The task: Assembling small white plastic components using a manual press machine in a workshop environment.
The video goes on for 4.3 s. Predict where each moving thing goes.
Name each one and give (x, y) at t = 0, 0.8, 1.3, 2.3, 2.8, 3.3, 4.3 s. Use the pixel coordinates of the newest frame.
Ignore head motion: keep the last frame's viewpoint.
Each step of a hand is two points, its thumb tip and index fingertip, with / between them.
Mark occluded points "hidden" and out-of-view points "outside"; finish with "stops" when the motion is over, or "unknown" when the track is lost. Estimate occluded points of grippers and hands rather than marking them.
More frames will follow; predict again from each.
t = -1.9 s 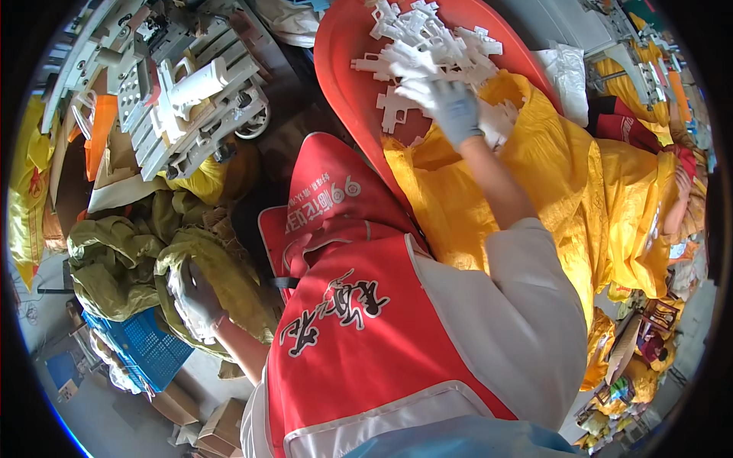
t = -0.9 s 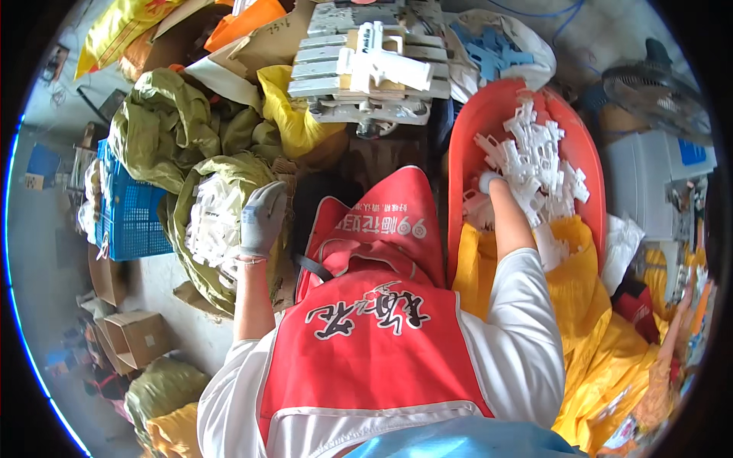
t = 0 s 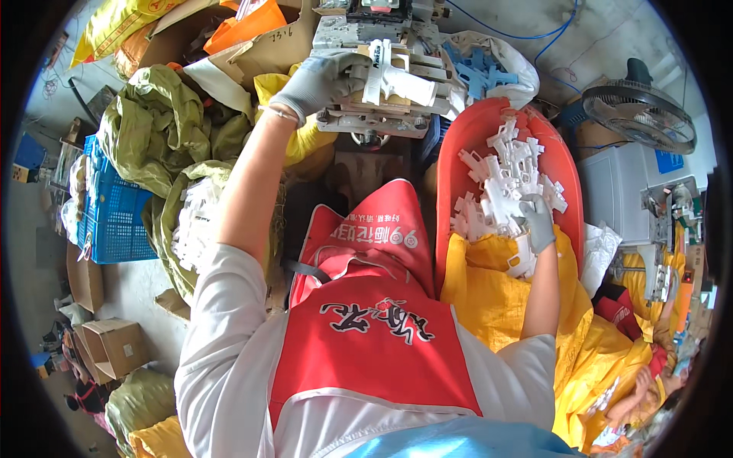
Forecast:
white plastic toy pistol: (392, 78) (273, 131) (192, 214) hidden hidden hidden hidden
white plastic toy pistol: (506, 206) (385, 74) (385, 78) (385, 78) (385, 78) (394, 71) (216, 183)
white plastic toy pistol: hidden hidden hidden (487, 202) (487, 190) (516, 131) (390, 78)
left hand: (353, 77)/(362, 59) (257, 158)/(253, 143) (203, 232)/(190, 223) (291, 217)/(290, 207) (294, 151)/(295, 138) (356, 80)/(361, 60) (204, 209)/(198, 198)
right hand: (522, 204)/(522, 198) (422, 86)/(417, 71) (500, 162)/(494, 147) (475, 226)/(481, 207) (494, 212)/(501, 194) (515, 167)/(521, 147) (502, 208)/(504, 203)

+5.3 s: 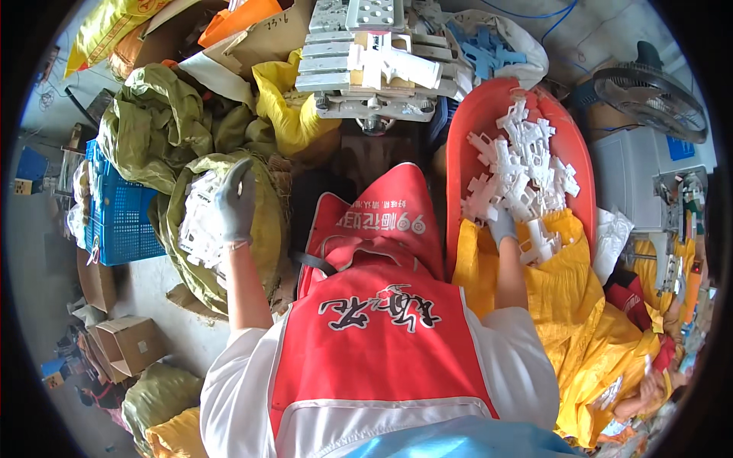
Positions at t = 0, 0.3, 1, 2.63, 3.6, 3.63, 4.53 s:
white plastic toy pistol: (389, 63) (389, 63) (302, 54) hidden hidden hidden hidden
white plastic toy pistol: (483, 199) (504, 175) (404, 54) (377, 60) (394, 58) (397, 56) (255, 127)
white plastic toy pistol: hidden hidden hidden hidden (516, 155) (516, 150) (385, 59)
left hand: (247, 172)/(246, 161) (318, 92)/(317, 72) (277, 85)/(272, 73) (260, 182)/(259, 170) (360, 64)/(362, 49) (361, 62)/(363, 48) (237, 159)/(234, 146)
right hand: (489, 214)/(494, 203) (507, 202)/(513, 187) (434, 86)/(431, 57) (465, 202)/(476, 197) (527, 177)/(515, 159) (531, 173)/(516, 155) (448, 80)/(442, 55)

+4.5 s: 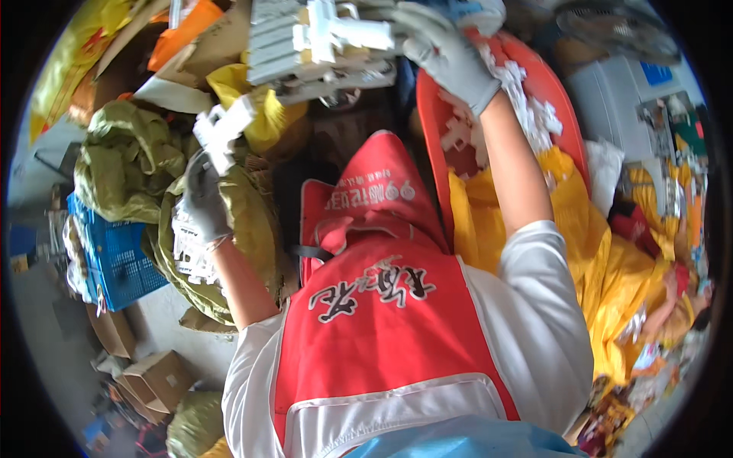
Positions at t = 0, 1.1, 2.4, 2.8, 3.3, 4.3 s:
white plastic toy pistol: (222, 131) (199, 212) hidden hidden hidden hidden
white plastic toy pistol: (338, 32) (338, 32) (346, 30) (291, 4) (235, 106) hidden
white plastic toy pistol: hidden hidden (491, 88) (422, 21) (353, 29) (369, 20)
left hand: (210, 167)/(204, 154) (207, 218)/(202, 208) (309, 47)/(311, 29) (263, 40)/(255, 27) (221, 142)/(214, 130) (210, 230)/(201, 221)
right hand: (406, 38)/(395, 14) (459, 140)/(464, 127) (500, 127)/(499, 110) (451, 54)/(441, 31) (386, 45)/(370, 20) (458, 111)/(454, 104)

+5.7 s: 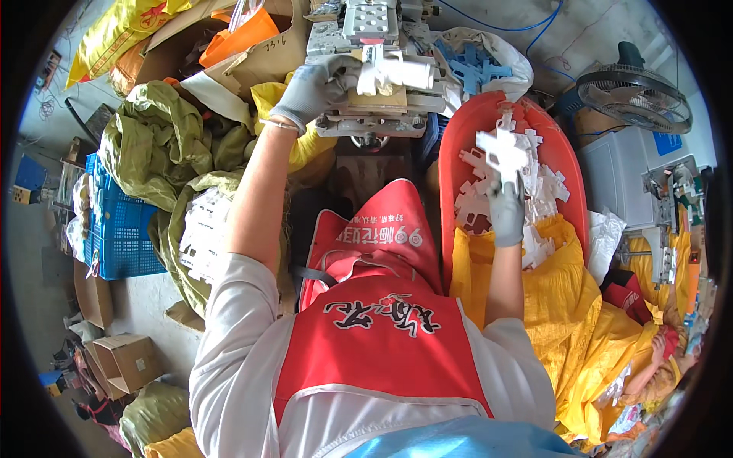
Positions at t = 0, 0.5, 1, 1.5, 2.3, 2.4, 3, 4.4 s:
white plastic toy pistol: (392, 72) (256, 106) (192, 233) hidden hidden hidden hidden hidden
white plastic toy pistol: (504, 153) (391, 72) (387, 84) (387, 84) (387, 84) (387, 84) (391, 85) (253, 115)
white plastic toy pistol: hidden hidden hidden hidden (517, 178) (512, 174) (510, 176) (384, 75)
left hand: (354, 83)/(356, 68) (234, 142)/(230, 127) (187, 250)/(179, 239) (216, 213)/(214, 203) (271, 160)/(270, 148) (284, 139)/(285, 128) (351, 86)/(353, 66) (249, 140)/(235, 131)
right hand: (505, 180)/(505, 166) (432, 90)/(411, 65) (476, 105)/(465, 82) (480, 213)/(485, 197) (528, 191)/(524, 183) (529, 189)/(521, 181) (522, 201)/(522, 185) (426, 100)/(400, 75)

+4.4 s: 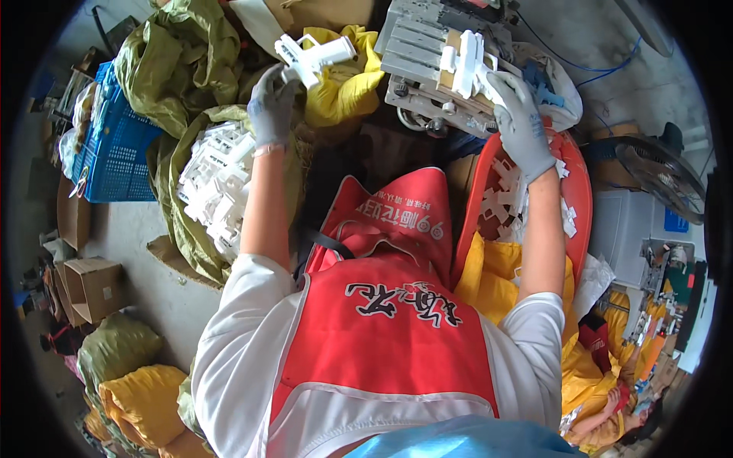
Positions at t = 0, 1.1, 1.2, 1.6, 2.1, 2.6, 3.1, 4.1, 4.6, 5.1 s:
white plastic toy pistol: (472, 66) (474, 72) (474, 72) (474, 72) (474, 72) (474, 72) (474, 72) (367, 49) (264, 122) hidden
green woven sack of white parts: (223, 192) (235, 193) (218, 198) (221, 204) (249, 201) stops
left hand: (295, 83)/(282, 69) (171, 240)/(172, 237) (140, 256)/(143, 251) (129, 279)/(133, 267) (136, 260)/(126, 260) (268, 204)/(271, 197) (321, 173)/(322, 155) (320, 76)/(321, 51) (233, 154)/(231, 136) (198, 201)/(195, 188)
right hand: (502, 106)/(489, 74) (289, 136)/(277, 135) (288, 125)/(275, 125) (318, 106)/(309, 106) (366, 163)/(369, 149) (493, 212)/(493, 204) (494, 203)/(496, 194) (506, 109)/(509, 88) (543, 147)/(547, 130) (495, 197)/(489, 194)

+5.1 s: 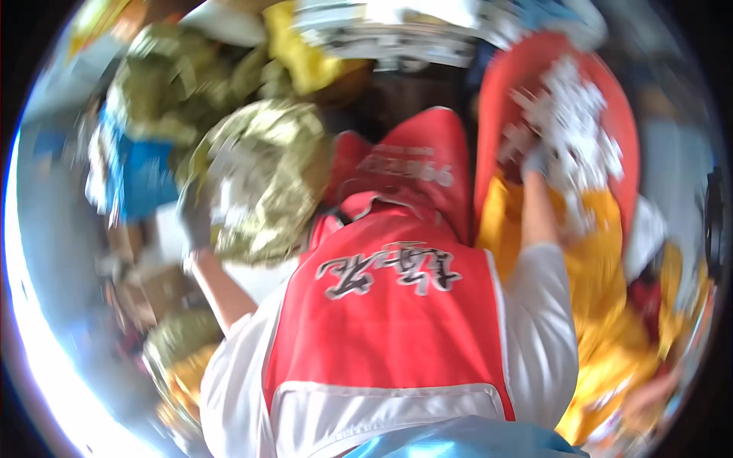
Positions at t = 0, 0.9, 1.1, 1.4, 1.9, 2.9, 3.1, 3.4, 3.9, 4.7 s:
white plastic toy pistol: (418, 7) (418, 7) (418, 7) outside (259, 24) (245, 160) (245, 154) (247, 151) hidden hidden
white plastic toy pistol: hidden (548, 147) (579, 129) (610, 98) outside outside stops
white plastic toy pistol: hidden hidden hidden hidden hidden (532, 109) (532, 109) (532, 109) (503, 152) (499, 160)
left hand: (203, 191)/(200, 179) (286, 85)/(288, 67) (337, 16)/outside outside (239, 63)/(235, 47) (235, 159)/(235, 148) (234, 165)/(233, 155) (242, 152)/(243, 142) (271, 149)/(269, 134) (308, 98)/(315, 81)
right hand: (532, 137)/(526, 134) (546, 163)/(557, 147) (572, 157)/(579, 140) (609, 152)/(624, 127) outside (529, 132)/(540, 119) (527, 130)/(539, 119) (531, 133)/(534, 121) (504, 164)/(494, 144) (507, 155)/(510, 137)

